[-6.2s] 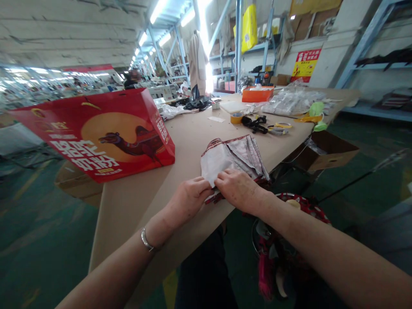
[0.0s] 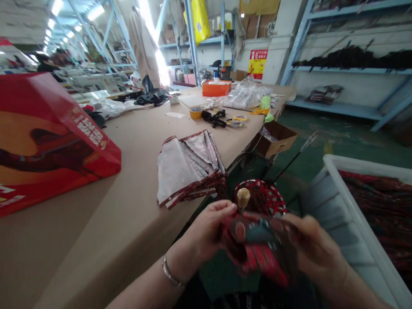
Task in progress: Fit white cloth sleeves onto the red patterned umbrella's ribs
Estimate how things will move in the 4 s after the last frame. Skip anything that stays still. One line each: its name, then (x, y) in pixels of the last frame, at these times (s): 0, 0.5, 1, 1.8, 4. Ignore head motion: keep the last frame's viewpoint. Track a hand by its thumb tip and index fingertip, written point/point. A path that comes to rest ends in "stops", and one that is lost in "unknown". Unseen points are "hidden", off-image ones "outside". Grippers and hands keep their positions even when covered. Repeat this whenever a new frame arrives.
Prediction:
red patterned cloth sleeve with white inside: (259, 246) (241, 205) (239, 212) (236, 204) hidden
left hand: (237, 208)/(230, 214) (236, 198)/(234, 205) (229, 203)/(230, 201) (239, 221)/(231, 196) (162, 199)/(164, 200)

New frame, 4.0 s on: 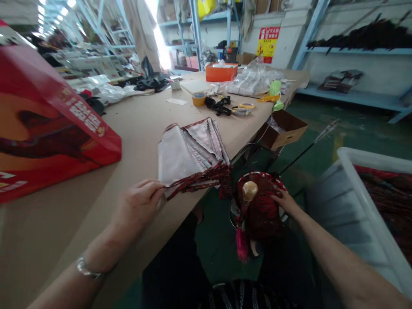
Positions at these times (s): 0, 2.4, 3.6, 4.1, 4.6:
red patterned cloth sleeve with white inside: (176, 158) (272, 249) (254, 196) (241, 174) (245, 195)
left hand: (165, 189)/(167, 191) (251, 209)/(241, 211) (246, 196)/(243, 180) (238, 177)/(228, 170) (246, 199)/(243, 188)

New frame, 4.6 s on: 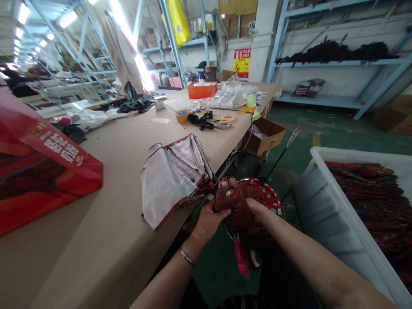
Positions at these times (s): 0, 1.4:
red patterned cloth sleeve with white inside: (232, 204) (248, 226)
left hand: (229, 210)/(227, 199) (166, 227)/(161, 215)
right hand: (234, 206)/(235, 209) (252, 203)/(249, 194)

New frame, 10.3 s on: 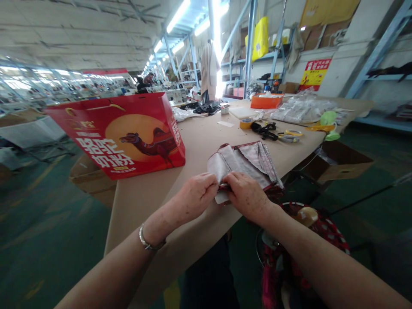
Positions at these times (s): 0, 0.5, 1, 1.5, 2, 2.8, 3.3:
red patterned cloth sleeve with white inside: (220, 180) (211, 185) (196, 196) (175, 212) (177, 216) (182, 224) (210, 241)
red patterned cloth sleeve with white inside: (219, 166) (215, 176) (205, 181) (207, 189) (198, 190) (234, 156) (242, 182)
left hand: (215, 184)/(213, 195) (199, 187)/(197, 197) (193, 208)/(194, 210) (156, 216)/(162, 220) unknown
right hand: (227, 189)/(225, 186) (225, 187)/(220, 177) (198, 203)/(200, 203) (194, 209)/(196, 204) (210, 192)/(209, 178) (244, 144)/(243, 138) (227, 226)/(216, 229)

